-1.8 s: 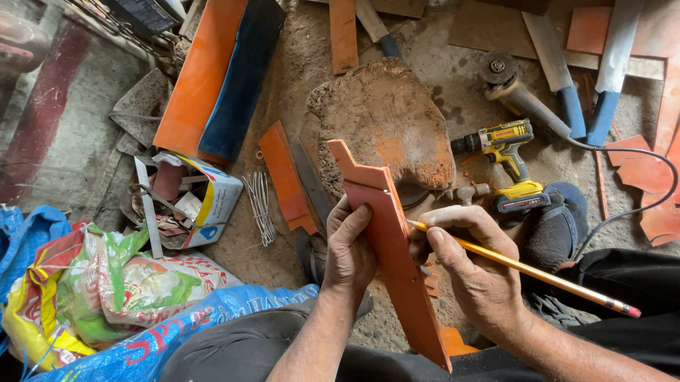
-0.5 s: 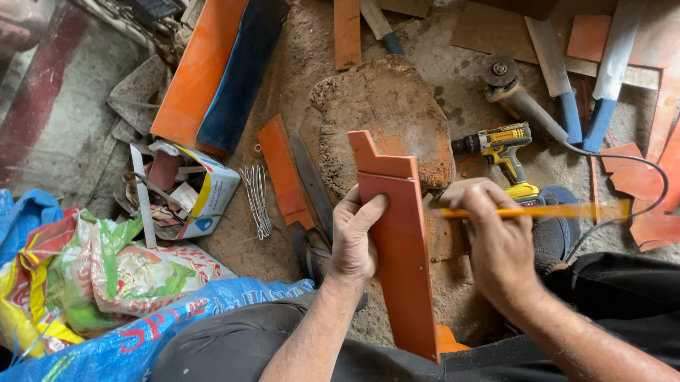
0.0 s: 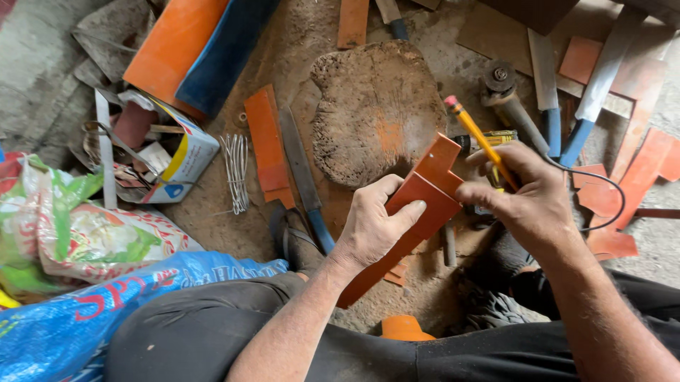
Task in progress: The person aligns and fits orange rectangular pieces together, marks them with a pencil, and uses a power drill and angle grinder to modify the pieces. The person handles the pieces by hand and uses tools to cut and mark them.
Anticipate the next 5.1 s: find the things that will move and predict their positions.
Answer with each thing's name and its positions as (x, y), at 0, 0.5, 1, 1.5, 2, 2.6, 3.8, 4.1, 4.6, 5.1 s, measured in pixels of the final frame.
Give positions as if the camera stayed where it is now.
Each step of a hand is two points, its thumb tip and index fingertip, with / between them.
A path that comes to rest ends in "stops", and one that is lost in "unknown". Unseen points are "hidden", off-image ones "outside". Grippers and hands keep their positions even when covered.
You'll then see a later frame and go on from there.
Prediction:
long orange plastic sheath: (393, 239) (345, 254) (342, 260) (344, 264) (395, 199) (367, 161) (341, 131) (350, 154) stops
small orange square piece: (423, 206) (429, 238) (435, 240) (434, 245) (444, 200) (444, 187) (417, 195) (426, 203) stops
yellow pencil: (486, 146) (529, 209) (571, 147) (451, 197) (502, 139) (513, 139) (590, 152) (595, 167) (580, 159) (573, 160)
left hand: (420, 206)/(415, 201) (419, 241)/(419, 209) (428, 247)/(418, 214) (427, 249)/(420, 214) (411, 210)/(380, 188) (424, 184)/(417, 168) (405, 187)/(396, 164) (410, 199)/(395, 173) stops
right hand: (477, 177)/(485, 164) (494, 209)/(481, 219) (514, 177)/(514, 167) (448, 251)/(444, 222) (463, 200)/(469, 183) (456, 188)/(460, 170) (569, 143)/(514, 154) (507, 177)/(501, 168) (489, 176)/(482, 175) (486, 175)/(481, 177)

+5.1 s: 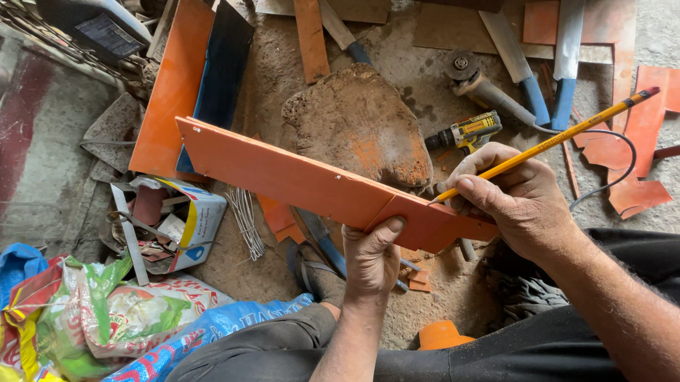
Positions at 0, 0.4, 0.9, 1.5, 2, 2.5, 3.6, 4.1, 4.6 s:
long orange plastic sheath: (329, 191) (331, 190) (323, 191) (328, 190) (328, 189) (327, 191) (361, 168) (376, 137) (380, 137)
small orange square piece: (410, 223) (411, 223) (408, 224) (409, 222) (408, 221) (407, 222) (388, 200) (365, 198) (356, 170)
yellow pencil: (544, 146) (545, 148) (557, 157) (560, 155) (554, 157) (549, 155) (452, 154) (478, 128) (494, 130)
left hand: (396, 222)/(379, 200) (396, 224)/(379, 203) (395, 227)/(375, 204) (396, 225)/(377, 203) (395, 224)/(378, 204) (394, 224)/(378, 204) (378, 194)/(370, 185) (348, 199)/(348, 196) (347, 176)/(341, 171)
right hand: (462, 181)/(460, 182) (461, 183)/(459, 184) (465, 187)/(462, 187) (467, 186)/(463, 186) (461, 187)/(458, 186) (463, 176)/(456, 181) (441, 190)/(438, 182) (462, 169)/(460, 161) (477, 172)/(472, 163)

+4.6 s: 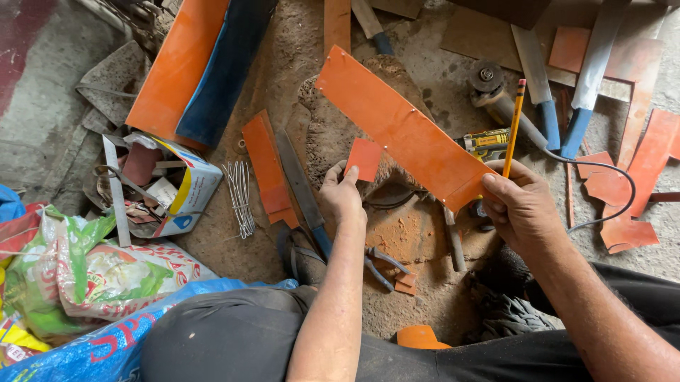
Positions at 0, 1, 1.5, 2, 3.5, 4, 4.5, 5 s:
long orange plastic sheath: (399, 129) (333, 180) (329, 194) (334, 192) (342, 178) (354, 174) (337, 170) (331, 164)
small orange square piece: (363, 160) (373, 147) stops
yellow pencil: (512, 140) outside (554, 304) (553, 294) (549, 285) (575, 248) (547, 224) (544, 231)
left hand: (353, 165)/(348, 159) (375, 195)/(374, 173) (394, 216)/(390, 200) (406, 215)/(402, 192) (399, 191)/(399, 165) (381, 178)/(390, 156) (366, 178)/(391, 172) (373, 182)/(391, 162)
right hand: (489, 178)/(484, 169) (546, 187)/(547, 169) (491, 244)/(505, 234) (486, 237)/(501, 222) (475, 211)/(483, 204) (490, 214)/(490, 199) (471, 219)/(469, 212) (458, 229)/(459, 225)

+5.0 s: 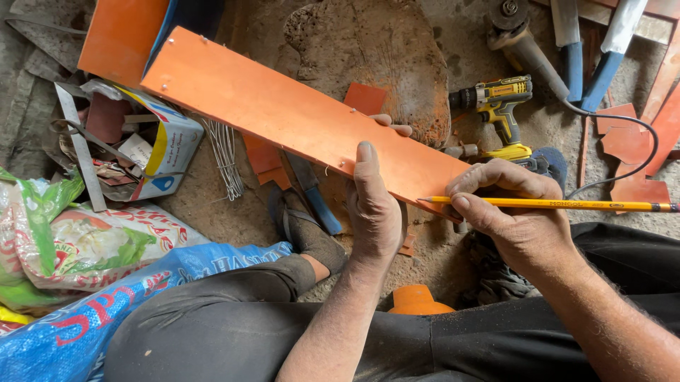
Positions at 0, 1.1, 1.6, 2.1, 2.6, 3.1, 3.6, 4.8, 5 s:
long orange plastic sheath: (313, 125) (346, 83) (343, 78) (338, 79) (334, 75) (340, 76) (342, 71) (403, 58) (402, 50)
yellow pencil: (552, 204) (587, 226) (572, 228) (568, 231) (560, 245) (550, 259) (580, 234) (462, 113) (442, 118)
left hand: (363, 147)/(384, 123) (372, 153)/(374, 106) (375, 153)/(381, 107) (375, 153)/(381, 107) (377, 153)/(382, 106) (379, 153)/(383, 105) (377, 152)/(381, 104) (349, 143)/(326, 130) (373, 139)/(329, 115)
right hand: (456, 201)/(457, 195) (487, 186)/(489, 175) (483, 178)/(486, 165) (475, 186)/(479, 173) (463, 204)/(469, 190) (455, 213)/(460, 201) (494, 177)/(490, 175) (443, 129)/(445, 118) (441, 129)/(444, 110)

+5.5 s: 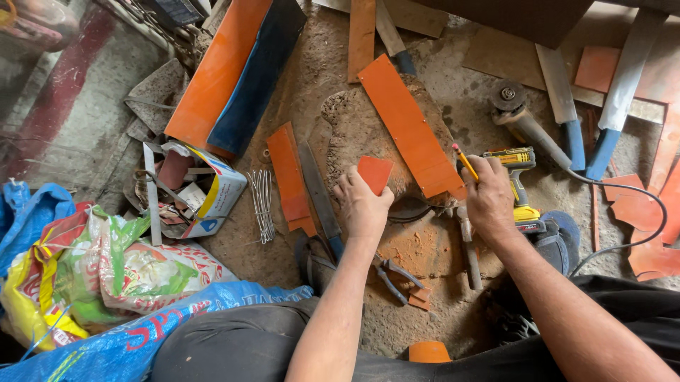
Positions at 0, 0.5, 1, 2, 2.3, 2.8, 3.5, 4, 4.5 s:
small orange square piece: (373, 174) (396, 244) (426, 264) (411, 242) (409, 238) (419, 240) (430, 244) (434, 249) (419, 262)
yellow pencil: (467, 166) (477, 194) (467, 205) (465, 215) (467, 213) (504, 228) (513, 209) (512, 185) (494, 251)
left hand: (389, 188)/(356, 167) (412, 247)/(376, 172) (418, 237)/(406, 210) (390, 214)/(398, 207) (392, 215)/(397, 206) (406, 225)/(380, 185) (443, 244)/(399, 195) (415, 233)/(403, 204) (454, 251)/(399, 195)
right hand: (463, 171)/(464, 162) (450, 197)/(428, 201) (444, 217)/(429, 224) (445, 223)/(426, 229) (444, 228)/(432, 224) (443, 244)/(443, 230) (458, 222)/(455, 217) (465, 206)/(461, 207) (442, 243)/(444, 229)

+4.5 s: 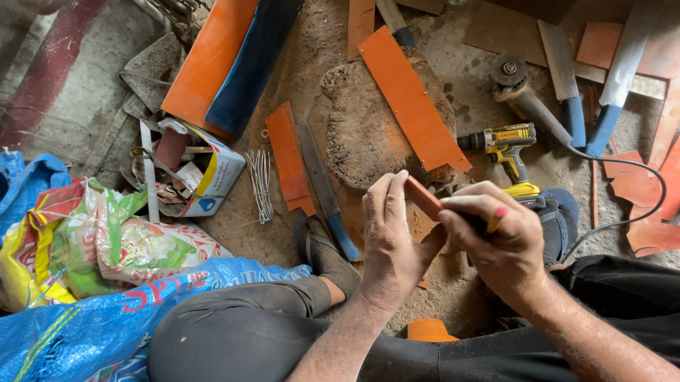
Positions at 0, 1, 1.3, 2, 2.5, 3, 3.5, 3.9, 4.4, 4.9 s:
small orange square piece: (423, 198) (410, 209) (410, 209) (411, 210) (419, 218) (439, 207) (432, 226) (435, 235) stops
yellow pencil: (494, 223) (535, 249) (533, 248) (537, 251) (541, 201) (518, 173) (588, 216) (562, 276) (560, 276) (556, 277)
left hand: (454, 227)/(400, 170) (447, 219)/(387, 191) (449, 222)/(389, 191) (449, 223)/(390, 195) (450, 236)/(398, 200) (407, 230)/(420, 180) (388, 205)/(453, 207) (391, 206)/(452, 208) (394, 211)/(452, 212) (390, 208)/(450, 205)
right hand: (442, 216)/(444, 202) (462, 237)/(457, 230) (457, 239)/(456, 233) (457, 238)/(453, 230) (503, 182)/(483, 192) (474, 194)/(470, 188) (518, 201)/(488, 194) (478, 234)/(485, 223) (473, 233)/(480, 223) (469, 238)/(476, 226)

